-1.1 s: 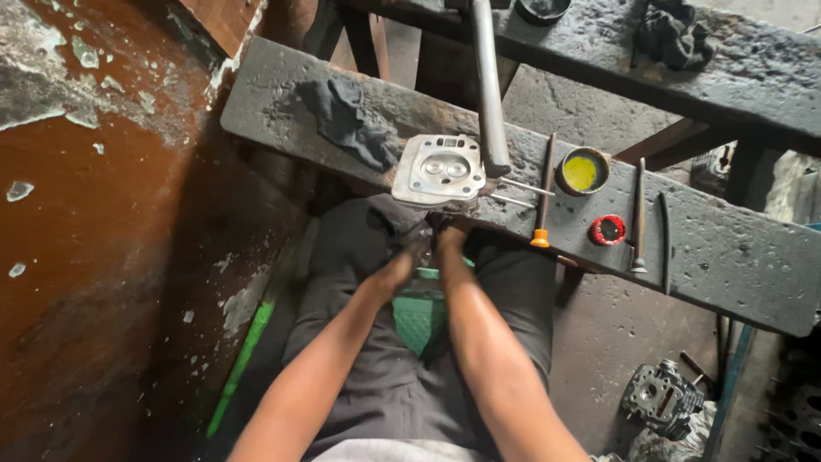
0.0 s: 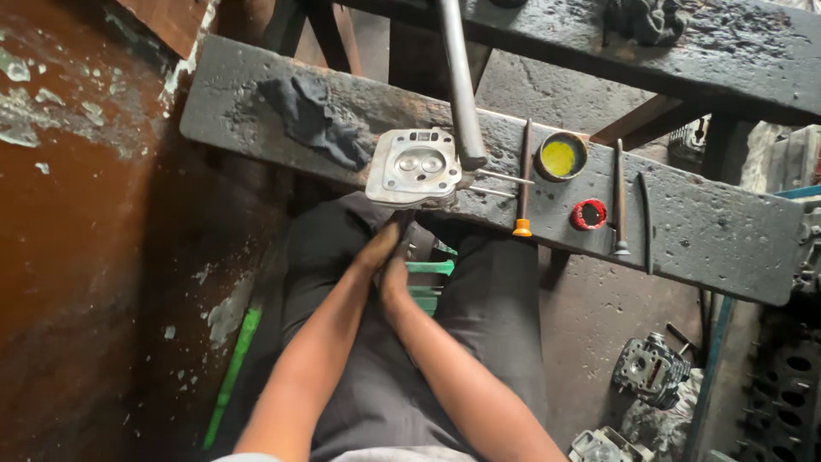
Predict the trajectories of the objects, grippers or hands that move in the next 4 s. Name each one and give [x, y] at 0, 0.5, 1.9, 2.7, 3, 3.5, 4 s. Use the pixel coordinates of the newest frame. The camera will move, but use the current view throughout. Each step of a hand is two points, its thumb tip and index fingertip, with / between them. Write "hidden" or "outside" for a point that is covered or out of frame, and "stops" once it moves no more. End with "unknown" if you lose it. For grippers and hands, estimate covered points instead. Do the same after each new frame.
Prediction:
black rubber hose on a valve stem: [404, 226] [414, 219] [414, 223] [409, 226] [427, 224] stops
left hand: [402, 215]/[413, 222] [406, 216]/[420, 226] [406, 216]/[415, 219] [406, 212]/[415, 216] [414, 232]/[425, 236] [413, 223]/[422, 223] [417, 209]/[428, 212]
right hand: [427, 213]/[416, 215] [432, 211]/[421, 213] [440, 201]/[424, 206] [421, 217]/[406, 218] [456, 193]/[438, 190] [452, 199]/[435, 196] [444, 205]/[427, 203]

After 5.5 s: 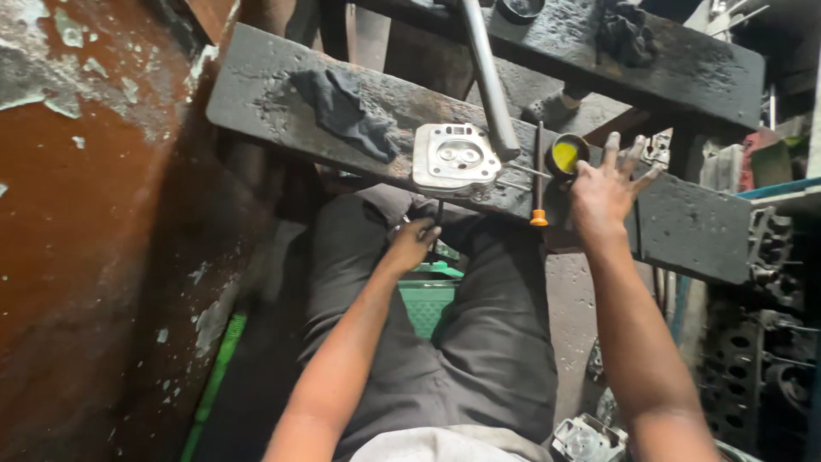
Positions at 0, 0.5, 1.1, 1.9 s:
right hand: [580, 179]/[580, 171] [571, 181]/[574, 159] [503, 139]/[501, 109] [499, 133]/[492, 110]

